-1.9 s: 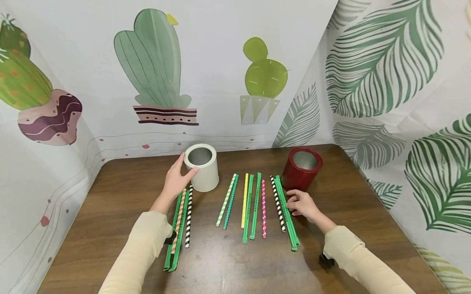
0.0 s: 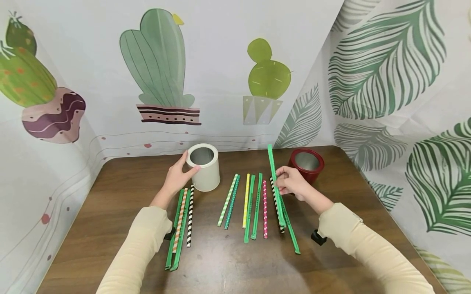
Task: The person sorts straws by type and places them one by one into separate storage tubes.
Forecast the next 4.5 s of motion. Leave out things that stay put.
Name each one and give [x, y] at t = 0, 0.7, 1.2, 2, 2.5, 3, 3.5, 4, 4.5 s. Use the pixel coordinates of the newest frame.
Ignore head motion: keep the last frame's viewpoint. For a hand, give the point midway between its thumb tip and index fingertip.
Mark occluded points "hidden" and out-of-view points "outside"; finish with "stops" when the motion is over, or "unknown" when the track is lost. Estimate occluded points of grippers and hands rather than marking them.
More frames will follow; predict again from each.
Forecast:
green wrapped straw: [276, 185] [255, 140] [238, 121] [220, 138] [217, 144] [211, 146] stops
right hand: [276, 180] [256, 138] [240, 120] [219, 141] [215, 152] [230, 161] [249, 168] [269, 185] [281, 195]

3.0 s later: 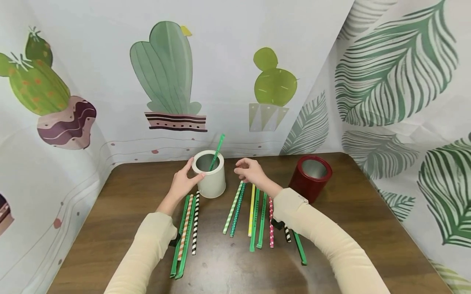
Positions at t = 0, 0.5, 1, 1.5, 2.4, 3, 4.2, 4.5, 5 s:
green wrapped straw: [299, 244] [299, 244] [299, 244] [299, 244] [296, 229] [295, 224] [274, 183] [266, 170] [251, 146]
right hand: [236, 168] [255, 174] [275, 191] [287, 202] [288, 208] [288, 203] [273, 159] [268, 147] [260, 125]

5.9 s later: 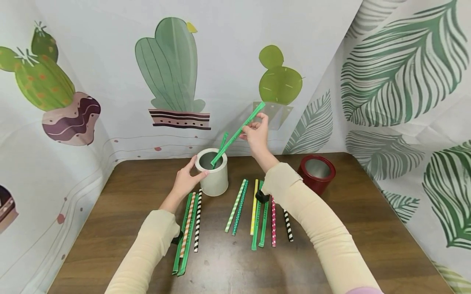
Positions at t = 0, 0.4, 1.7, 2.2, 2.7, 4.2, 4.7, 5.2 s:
green wrapped straw: [238, 134] [232, 141] [221, 150] stops
right hand: [249, 120] [241, 129] [237, 157] [254, 165] [262, 179] [258, 194] stops

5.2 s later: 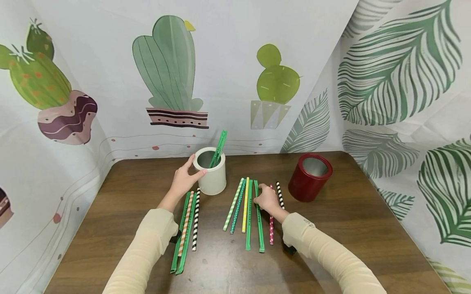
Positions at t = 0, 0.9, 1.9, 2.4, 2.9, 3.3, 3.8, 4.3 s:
green wrapped straw: [259, 216] [254, 200] [250, 159] [248, 140] [242, 124] [235, 133] [230, 140] [226, 145]
right hand: [258, 193] [256, 177] [258, 137] [258, 120] [253, 108] [246, 118] [236, 132] [229, 143]

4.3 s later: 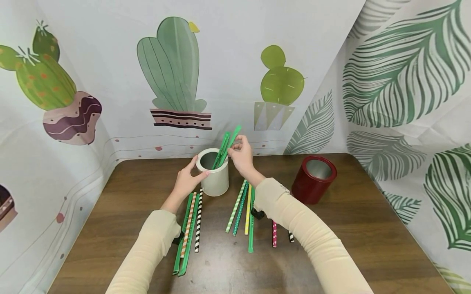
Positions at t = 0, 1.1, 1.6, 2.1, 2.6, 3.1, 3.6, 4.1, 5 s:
green wrapped straw: [252, 218] [252, 218] [252, 218] [252, 218] [252, 218] [252, 216] [257, 219] [258, 218] [256, 196]
right hand: [232, 144] [240, 156] [249, 169] [253, 183] [254, 191] [254, 194] [256, 197] [256, 196] [255, 173]

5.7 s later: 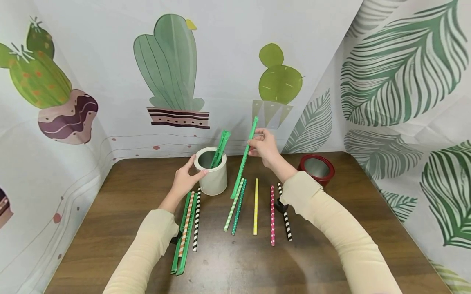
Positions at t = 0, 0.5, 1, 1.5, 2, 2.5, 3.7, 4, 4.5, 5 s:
green wrapped straw: [244, 158] [243, 131] [237, 134] [232, 141] [228, 145] [225, 149] stops
left hand: [201, 162] [201, 162] [201, 161] [201, 161] [201, 162] [201, 162] [201, 162] [201, 161] [201, 162] [187, 173]
right hand: [251, 136] [254, 114] [248, 119] [238, 133] [230, 144] [225, 151] [226, 165] [224, 172] [221, 178] [220, 168]

